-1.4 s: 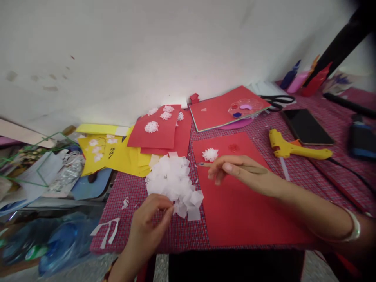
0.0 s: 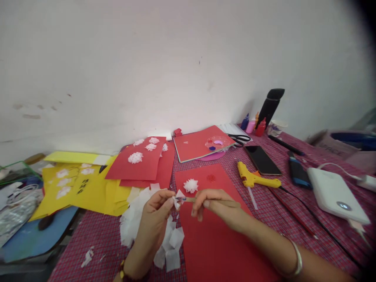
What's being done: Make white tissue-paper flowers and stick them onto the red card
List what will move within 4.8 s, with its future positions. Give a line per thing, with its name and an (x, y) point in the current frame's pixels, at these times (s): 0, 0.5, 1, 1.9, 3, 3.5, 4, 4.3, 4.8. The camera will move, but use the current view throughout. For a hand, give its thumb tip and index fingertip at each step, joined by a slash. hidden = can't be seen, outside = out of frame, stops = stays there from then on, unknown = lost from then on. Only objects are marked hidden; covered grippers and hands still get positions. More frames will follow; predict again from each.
thin wooden stick tool: (206, 202) (207, 198) (207, 191) (214, 156) (224, 151) (212, 174) (213, 174) (212, 184) (208, 191)
white tissue-paper square: (179, 198) (180, 202) (184, 203) (207, 170) (209, 175) stops
white tissue-paper square: hidden hidden hidden hidden hidden (175, 240) (177, 234) (179, 204) (182, 200)
left hand: (174, 199)/(172, 195) (179, 205)/(181, 203) (181, 205)/(183, 203) (192, 226)/(198, 230) (193, 227)/(199, 231) (153, 236)/(157, 240) (172, 233)/(178, 236) (180, 205)/(180, 207) (184, 201)/(184, 201)
right hand: (201, 202)/(196, 212) (203, 191)/(194, 201) (202, 189)/(198, 191) (211, 156)/(213, 162) (221, 149)/(219, 156) (209, 171)/(207, 175) (209, 173)/(208, 178) (210, 182)/(206, 186) (202, 191)/(197, 196)

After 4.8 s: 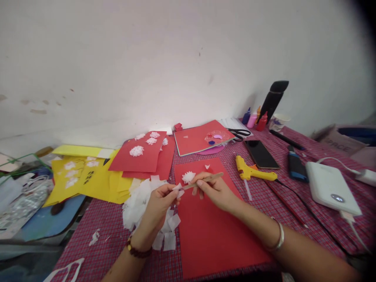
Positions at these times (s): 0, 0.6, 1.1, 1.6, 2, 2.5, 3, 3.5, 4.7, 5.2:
thin wooden stick tool: (203, 181) (202, 178) (203, 181) (202, 183) (201, 183) (204, 182) (204, 180) (225, 153) (219, 151) (222, 153)
white tissue-paper square: (179, 190) (176, 189) (175, 188) (174, 188) (173, 187) (182, 193) (184, 190) (207, 163) (210, 165) (212, 165)
left hand: (181, 190)/(181, 190) (175, 191)/(176, 186) (171, 187)/(175, 184) (173, 192)/(172, 186) (174, 190)/(172, 187) (181, 197)/(183, 192) (183, 198)/(187, 190) (189, 200)/(190, 185) (192, 206)/(196, 210) (177, 197)/(180, 199)
right hand: (197, 181)/(192, 185) (199, 179)/(193, 181) (198, 182)/(192, 183) (197, 183)/(192, 184) (196, 185)/(191, 184) (197, 180)/(190, 181) (199, 178)/(197, 181) (216, 154)/(216, 158) (212, 156)/(212, 162) (218, 156)/(216, 161)

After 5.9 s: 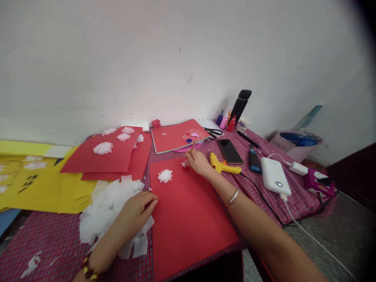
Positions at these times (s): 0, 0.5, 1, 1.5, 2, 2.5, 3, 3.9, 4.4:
thin wooden stick tool: (193, 151) (198, 149) (180, 183) (183, 173) (182, 173) (191, 167) (189, 171) (187, 171) (186, 170)
white tissue-paper square: hidden hidden (140, 246) (139, 243) (134, 227) (164, 176) (163, 178) (168, 185) (168, 186)
left hand: (157, 202)/(159, 205) (151, 201)/(155, 202) (134, 264)/(142, 249) (142, 245)/(144, 246) (133, 224)/(134, 230) (165, 180)/(165, 180) (162, 182)/(163, 180) (166, 188)/(169, 191) (167, 189)/(165, 193)
right hand: (188, 155)/(187, 160) (193, 154)/(192, 158) (175, 187)/(177, 193) (178, 176)/(178, 181) (176, 176)/(175, 182) (182, 170)/(180, 171) (179, 174)/(176, 174) (179, 171)/(175, 175) (177, 175)/(175, 177)

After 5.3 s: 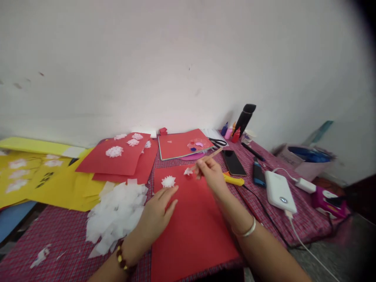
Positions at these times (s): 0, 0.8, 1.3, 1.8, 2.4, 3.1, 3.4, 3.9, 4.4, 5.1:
thin wooden stick tool: (209, 157) (203, 159) (199, 160) (206, 160) (182, 186) (196, 174) (194, 175) (195, 172) (193, 178) (193, 179)
white tissue-paper square: hidden hidden hidden hidden (143, 219) (170, 185) (170, 185) (168, 186) stops
left hand: (174, 201)/(179, 190) (178, 209)/(180, 212) (177, 208)/(180, 212) (172, 204)/(176, 207) (131, 235)/(146, 220) (172, 188)/(172, 190) (172, 189)/(172, 190) (162, 183)/(167, 188) (166, 189)/(165, 186) (166, 190)/(172, 184)
right hand: (198, 161)/(198, 167) (196, 163)/(197, 167) (194, 165)/(193, 168) (203, 159)/(203, 164) (177, 189)/(180, 194) (186, 178)/(182, 180) (182, 180)/(179, 184) (184, 178)/(180, 178) (180, 183)/(178, 182) (179, 184)/(176, 184)

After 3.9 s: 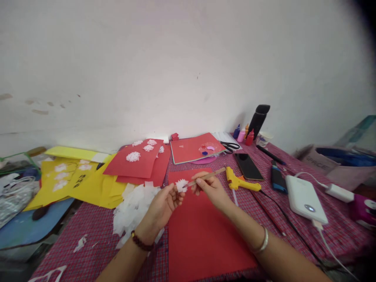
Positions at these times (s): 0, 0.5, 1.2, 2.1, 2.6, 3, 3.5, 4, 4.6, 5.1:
thin wooden stick tool: (207, 175) (205, 181) (206, 182) (205, 182) (202, 181) (201, 180) (224, 160) (209, 165) (209, 166) (206, 164)
white tissue-paper square: (182, 188) (180, 190) (181, 191) (186, 193) (186, 196) (187, 196) (207, 170) (202, 175) stops
left hand: (176, 185)/(181, 190) (180, 191)/(179, 188) (180, 191)/(185, 187) (186, 196)/(189, 197) (187, 199)/(189, 187) (186, 196)/(190, 185) (196, 212)/(202, 209) (197, 217)/(202, 216) stops
right hand: (197, 180)/(193, 181) (193, 185)/(191, 185) (192, 186)/(190, 186) (191, 189)/(191, 190) (190, 187)/(189, 189) (193, 184)/(193, 191) (214, 163)/(214, 166) (203, 173)/(201, 173) stops

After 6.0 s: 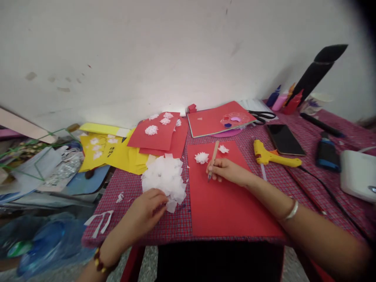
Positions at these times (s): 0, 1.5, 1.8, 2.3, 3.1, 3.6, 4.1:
thin wooden stick tool: (213, 160) (234, 152) (233, 151) (231, 154) (224, 154) (227, 154) (239, 137)
white tissue-paper square: (170, 204) (202, 161) (204, 161) (208, 162) (206, 171) (208, 168) (227, 147)
left hand: (165, 205)/(171, 203) (200, 159)/(203, 161) (203, 162)/(204, 161) (205, 166)/(207, 164) (207, 170)/(209, 162) (208, 168)/(206, 155) (217, 189)/(219, 194)
right hand: (207, 170)/(208, 174) (218, 155)/(215, 156) (219, 154)/(215, 156) (214, 158)/(212, 165) (218, 157)/(215, 158) (216, 157)/(214, 162) (230, 144)/(228, 149)

